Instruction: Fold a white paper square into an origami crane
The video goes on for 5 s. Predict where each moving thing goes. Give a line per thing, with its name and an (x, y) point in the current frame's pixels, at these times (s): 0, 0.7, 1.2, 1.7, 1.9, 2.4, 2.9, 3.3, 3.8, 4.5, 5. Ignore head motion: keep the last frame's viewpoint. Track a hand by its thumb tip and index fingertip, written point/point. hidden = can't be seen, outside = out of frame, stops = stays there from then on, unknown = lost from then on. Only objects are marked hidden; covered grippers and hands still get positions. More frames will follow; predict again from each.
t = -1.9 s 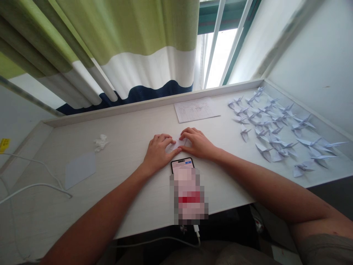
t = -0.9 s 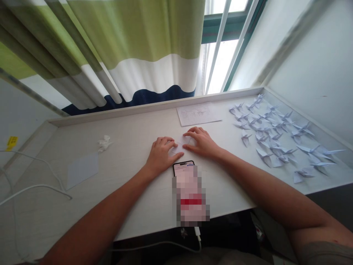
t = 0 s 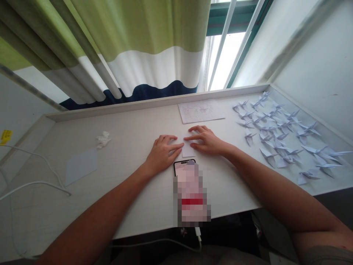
folded white paper square: (186, 148) (187, 149) (187, 148) (185, 143) (185, 144) (182, 143) (179, 144) (181, 143) (180, 148) (178, 145) (174, 145)
left hand: (180, 149)/(184, 145) (180, 150)/(183, 147) (171, 141)/(176, 135) (176, 142)/(180, 142) (181, 148)/(180, 145) (178, 148)/(178, 143) (174, 143)/(174, 139) (177, 148)/(176, 142) (180, 146)/(178, 146) (177, 142)/(175, 144) (175, 141)/(173, 142)
right hand: (190, 145)/(183, 141) (191, 157)/(182, 141) (191, 159)/(181, 142) (190, 143)/(185, 134) (188, 142)/(185, 137) (187, 146)/(183, 134) (185, 141)/(184, 134) (189, 138)/(189, 137) (184, 142)/(186, 145) (181, 142)/(185, 148) (177, 140)/(184, 147)

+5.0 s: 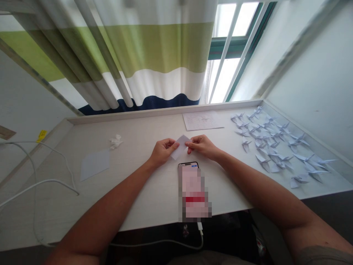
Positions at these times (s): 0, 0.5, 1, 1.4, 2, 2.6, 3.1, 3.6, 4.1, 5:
folded white paper square: (180, 148) (183, 151) (178, 143) (180, 144) (184, 145) (185, 148) (186, 151) (189, 148) (191, 148) (182, 144)
left hand: (182, 144)/(179, 146) (185, 149)/(182, 152) (182, 144)/(176, 146) (177, 139)/(172, 146) (178, 142)/(174, 141) (176, 148)/(179, 142) (176, 148)/(178, 149) (180, 154)/(186, 153) (185, 160)/(191, 156) (180, 151)/(183, 145)
right hand: (184, 143)/(189, 150) (188, 141)/(192, 153) (188, 146)/(185, 134) (189, 144)/(190, 147) (191, 143)/(191, 140) (193, 146)/(188, 140) (193, 146)/(192, 147) (195, 141)/(189, 142) (193, 149)/(188, 141) (192, 148)/(190, 151)

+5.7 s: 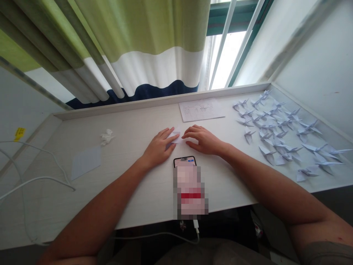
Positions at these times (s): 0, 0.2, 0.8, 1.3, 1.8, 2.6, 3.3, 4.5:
right hand: (186, 143)/(180, 142) (186, 146)/(179, 145) (185, 146)/(180, 145) (186, 146)/(177, 144) (186, 148)/(179, 147) (187, 147)/(179, 145) (194, 139)/(183, 141) (188, 144)/(182, 147)

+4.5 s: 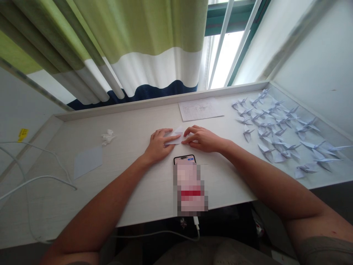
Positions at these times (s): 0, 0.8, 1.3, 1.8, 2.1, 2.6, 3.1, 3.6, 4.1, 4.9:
left hand: (173, 144)/(180, 136) (171, 138)/(171, 132) (172, 136)/(170, 133) (175, 139)/(173, 134) (176, 139)/(174, 135) (177, 139)/(175, 140) (178, 140)/(174, 140) (179, 141)/(174, 141) (177, 139)/(174, 140) (178, 141)/(178, 144)
right hand: (188, 143)/(182, 146) (189, 143)/(182, 146) (192, 134)/(184, 134) (183, 137)/(182, 126) (184, 139)/(183, 128) (184, 139)/(182, 125) (185, 140)/(182, 125) (185, 141)/(182, 126) (185, 137)/(182, 123) (180, 141)/(179, 142)

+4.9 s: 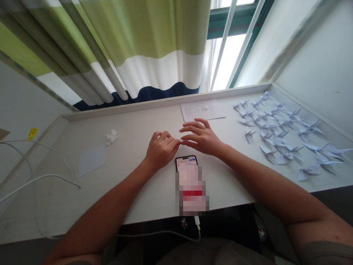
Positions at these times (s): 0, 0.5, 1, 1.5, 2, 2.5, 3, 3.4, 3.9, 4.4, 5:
left hand: (180, 142)/(179, 145) (180, 143)/(179, 144) (176, 141)/(175, 143) (176, 141)/(175, 143) (175, 142)/(172, 143) (173, 141)/(171, 141) (174, 140)/(173, 138) (178, 141)/(177, 142) stops
right hand: (182, 141)/(181, 142) (182, 142)/(182, 144) (184, 139)/(183, 141) (184, 139)/(184, 141) (184, 138)/(185, 140) (185, 137)/(185, 139) (184, 137)/(184, 138) (182, 141)/(182, 141) (182, 141)/(182, 142) (182, 142)/(182, 144) (185, 132)/(188, 139)

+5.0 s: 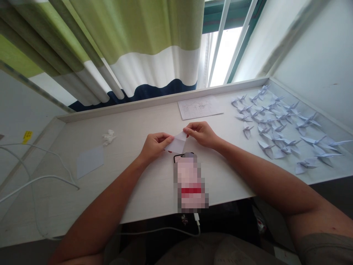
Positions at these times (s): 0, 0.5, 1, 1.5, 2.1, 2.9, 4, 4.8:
folded white paper square: (177, 144) (179, 144) (180, 146) (179, 147) (180, 150) (180, 150) (179, 153) (183, 141)
left hand: (177, 138)/(174, 141) (178, 138)/(176, 141) (181, 142)/(177, 143) (180, 140)/(178, 143) (182, 144)/(180, 145) stops
right hand: (182, 129)/(185, 136) (181, 133)/(182, 135) (181, 131)/(184, 136) (181, 134)/(181, 134) (181, 134)/(182, 134) (181, 130)/(182, 135) (178, 138)/(180, 139) (185, 123)/(184, 128)

